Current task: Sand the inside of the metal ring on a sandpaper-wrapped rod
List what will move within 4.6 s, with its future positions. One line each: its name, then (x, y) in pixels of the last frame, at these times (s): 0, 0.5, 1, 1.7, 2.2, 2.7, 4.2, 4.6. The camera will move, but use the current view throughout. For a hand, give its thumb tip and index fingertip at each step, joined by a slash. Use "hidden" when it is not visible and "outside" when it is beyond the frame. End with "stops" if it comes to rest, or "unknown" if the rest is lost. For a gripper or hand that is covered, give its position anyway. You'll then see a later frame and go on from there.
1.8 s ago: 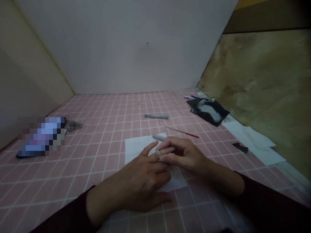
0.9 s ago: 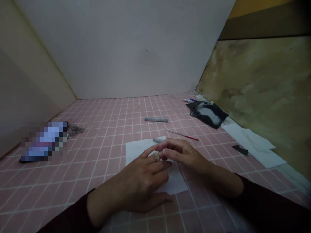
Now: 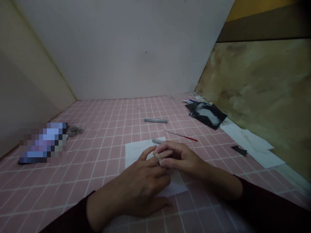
metal ring: (157, 158) (159, 159) (159, 159) (165, 144) (159, 156) (152, 150) (146, 151) (146, 152)
sandpaper-wrapped rod: (161, 142) (161, 142) (161, 142) (161, 142) (161, 142) (161, 142) (158, 150) (158, 150)
left hand: (172, 201)/(165, 189) (172, 204)/(166, 191) (170, 203)/(163, 190) (159, 164)/(160, 155) (159, 160)/(160, 155) (151, 155)/(154, 149) (146, 154)/(147, 152) (147, 155)/(147, 154)
right hand: (162, 164)/(157, 156) (163, 166)/(158, 157) (162, 168)/(157, 157) (167, 148)/(163, 141) (163, 163)/(159, 153) (184, 122)/(184, 125) (170, 149)/(171, 150) (170, 151)/(170, 151)

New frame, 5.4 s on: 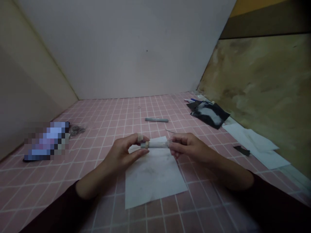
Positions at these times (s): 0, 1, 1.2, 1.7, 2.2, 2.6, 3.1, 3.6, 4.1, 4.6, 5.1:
metal ring: (147, 145) (153, 154) (152, 155) (148, 153) (154, 162) (157, 160) (153, 164) (156, 163) (157, 160) (160, 163) (152, 169)
sandpaper-wrapped rod: (156, 145) (157, 155) (157, 156) (153, 155) (156, 163) (160, 161) (155, 164) (158, 163) (161, 160) (162, 163) (153, 169)
left hand: (146, 150)/(148, 143) (151, 157)/(153, 153) (151, 158)/(153, 154) (151, 161)/(149, 157) (154, 165)/(152, 164) (157, 164)/(158, 162) (153, 170)/(155, 169) (155, 164)/(153, 166) (156, 162)/(156, 163) (157, 166)/(155, 166) (155, 174)/(149, 173)
right hand: (167, 145)/(171, 151) (163, 156)/(171, 165) (163, 158)/(174, 166) (164, 159)/(172, 167) (160, 163)/(166, 172) (161, 158)/(169, 170) (163, 166)/(164, 173) (161, 161)/(169, 172) (161, 156)/(170, 168) (162, 161)/(168, 172) (161, 167)/(163, 177)

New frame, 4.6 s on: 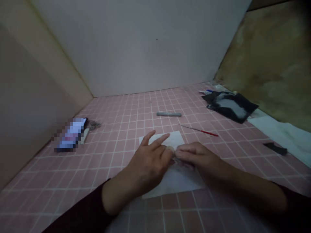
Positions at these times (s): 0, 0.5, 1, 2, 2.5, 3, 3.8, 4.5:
metal ring: (172, 157) (164, 163) (162, 168) (168, 156) (162, 163) (168, 158) (161, 163) (166, 157)
sandpaper-wrapped rod: (175, 157) (168, 162) (164, 167) (171, 157) (162, 163) (170, 159) (162, 163) (169, 158)
left hand: (169, 160)/(167, 159) (168, 168)/(161, 166) (165, 173)/(160, 172) (168, 159)/(168, 160) (170, 171)/(165, 170) (169, 163)/(166, 163) (168, 171)/(159, 171) (164, 158)/(164, 157)
right hand: (174, 155)/(181, 167) (174, 161)/(176, 171) (173, 164)/(176, 173) (175, 155)/(180, 166) (174, 162)/(176, 166) (173, 158)/(180, 170) (178, 163)/(182, 172) (175, 157)/(180, 166)

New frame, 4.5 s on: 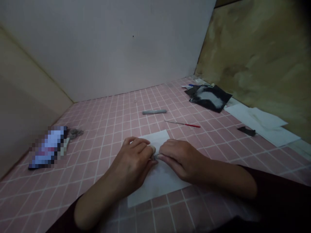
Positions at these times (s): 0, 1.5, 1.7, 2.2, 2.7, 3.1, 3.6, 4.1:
metal ring: (154, 156) (151, 159) (151, 161) (154, 158) (143, 148) (149, 152) (150, 168) (144, 150)
sandpaper-wrapped rod: (155, 157) (147, 159) (150, 161) (157, 159) (153, 148) (153, 152) (147, 167) (155, 150)
left hand: (152, 157)/(152, 157) (152, 165)/(153, 160) (152, 164)/(152, 160) (155, 163)/(155, 162) (149, 155)/(150, 150) (151, 157)/(151, 149) (150, 172)/(148, 171) (150, 160)/(151, 149)
right hand: (161, 155)/(168, 163) (161, 163)/(164, 167) (161, 164)/(163, 167) (160, 161)/(168, 171) (162, 148)/(171, 162) (162, 152)/(171, 164) (162, 169)/(166, 170) (163, 151)/(172, 165)

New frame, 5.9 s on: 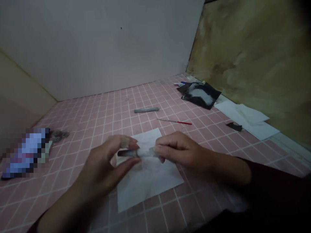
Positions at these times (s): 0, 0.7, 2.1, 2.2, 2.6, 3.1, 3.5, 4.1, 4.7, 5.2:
metal ring: (136, 153) (144, 161) (137, 153) (146, 162) (139, 152) (145, 159) (137, 150) (138, 151) (140, 151) (145, 160)
sandpaper-wrapped rod: (139, 153) (142, 161) (144, 151) (148, 161) (143, 152) (147, 159) (146, 149) (147, 149) (147, 150) (146, 160)
left hand: (138, 159)/(138, 149) (141, 164)/(143, 154) (141, 158)/(140, 153) (143, 163)/(143, 158) (141, 159)/(141, 150) (143, 160)/(145, 152) (141, 156)/(141, 146) (141, 156)/(142, 147) (141, 156)/(143, 147) (145, 164)/(148, 155)
right hand: (154, 152)/(165, 165) (153, 158)/(164, 170) (153, 151)/(166, 164) (153, 154)/(167, 166) (156, 152)/(169, 164) (156, 153)/(169, 164) (155, 150)/(169, 161) (156, 149)/(169, 160) (156, 149)/(169, 160) (154, 159)/(171, 166)

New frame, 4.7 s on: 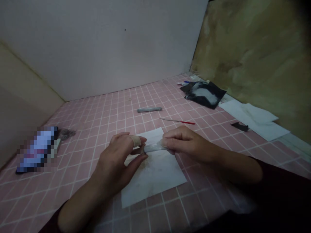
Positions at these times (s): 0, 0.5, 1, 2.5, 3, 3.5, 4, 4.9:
metal ring: (143, 150) (148, 159) (149, 157) (145, 153) (143, 150) (148, 156) (141, 149) (141, 147)
sandpaper-wrapped rod: (150, 148) (149, 159) (150, 157) (147, 153) (149, 149) (150, 156) (147, 148) (151, 145)
left hand: (145, 155)/(146, 146) (148, 162)/(150, 154) (147, 160)/(149, 151) (146, 156)/(147, 146) (145, 155)/(146, 141) (147, 157)/(150, 145) (143, 153)/(144, 138) (144, 153)/(145, 136)
right hand: (158, 148)/(172, 159) (157, 157)/(173, 165) (158, 153)/(170, 163) (158, 149)/(168, 160) (159, 149)/(172, 159) (158, 151)/(170, 162) (160, 147)/(171, 158) (160, 146)/(171, 158)

